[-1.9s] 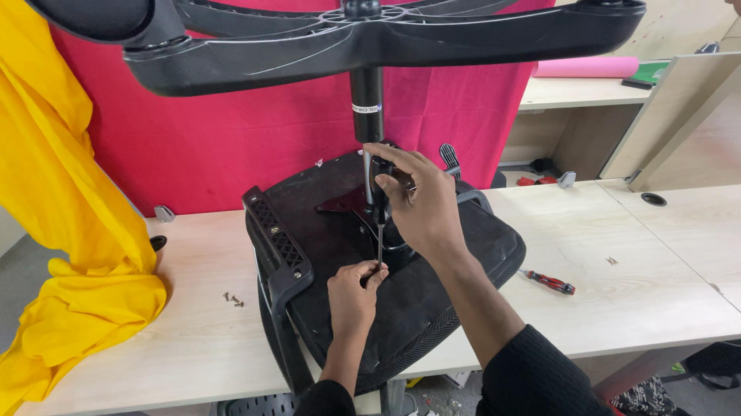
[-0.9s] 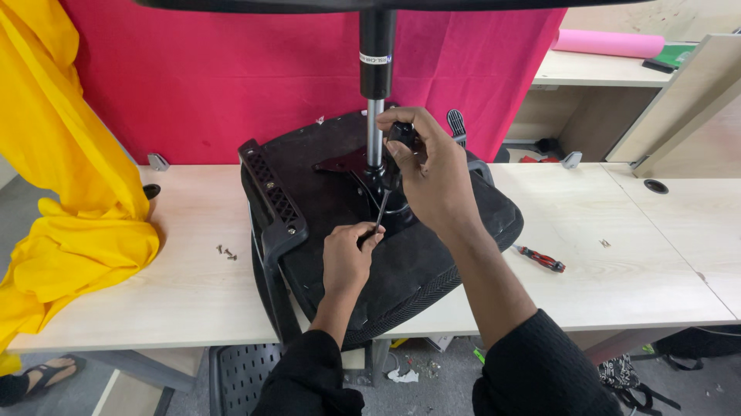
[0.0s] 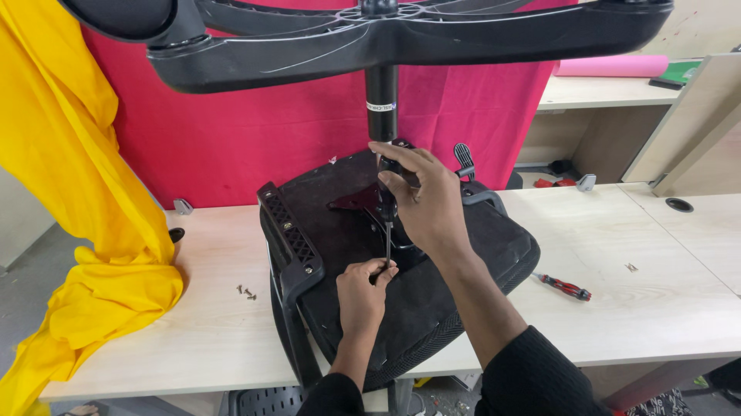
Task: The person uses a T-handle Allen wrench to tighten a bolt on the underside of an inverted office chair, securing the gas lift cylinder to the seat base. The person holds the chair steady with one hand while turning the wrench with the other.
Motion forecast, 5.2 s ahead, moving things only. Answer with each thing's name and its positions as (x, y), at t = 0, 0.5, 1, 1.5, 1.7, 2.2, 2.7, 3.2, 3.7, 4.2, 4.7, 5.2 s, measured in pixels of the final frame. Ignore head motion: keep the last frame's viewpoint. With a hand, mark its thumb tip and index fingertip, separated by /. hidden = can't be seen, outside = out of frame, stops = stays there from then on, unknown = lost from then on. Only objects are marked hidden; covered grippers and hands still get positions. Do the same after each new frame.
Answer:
black-handled screwdriver: (388, 213) (387, 212) (388, 201) (394, 204) (394, 204) (402, 210) (397, 207) (404, 211) (401, 213) (405, 211) (406, 214) (400, 206)
right hand: (379, 176)/(374, 142) (377, 182)/(365, 153) (365, 198)/(397, 171) (383, 206)/(398, 192) (384, 216)/(398, 212) (384, 220)/(393, 209) (390, 220)/(398, 208) (388, 213)/(399, 207) (382, 220)/(390, 208) (386, 218)/(394, 206) (387, 221)/(396, 209) (390, 210)/(387, 200)

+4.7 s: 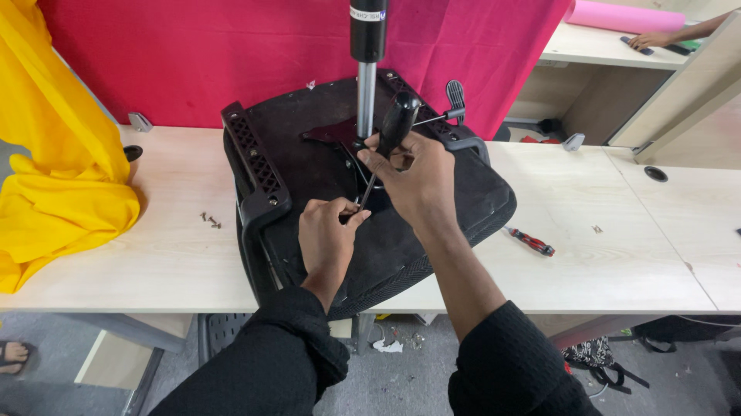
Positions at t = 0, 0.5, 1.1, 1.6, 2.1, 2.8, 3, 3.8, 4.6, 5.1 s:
black-handled screwdriver: (383, 151) (377, 142) (381, 141) (391, 144) (395, 142) (391, 143) (388, 139) (382, 137) (371, 136) (371, 136)
right hand: (361, 158)/(372, 145) (365, 146)/(363, 134) (365, 134)/(364, 125) (371, 137)/(377, 135) (374, 136)/(379, 139) (369, 134)/(375, 136) (367, 132)/(387, 126) (374, 136)/(385, 128) (362, 127)/(378, 110) (361, 130)/(377, 123)

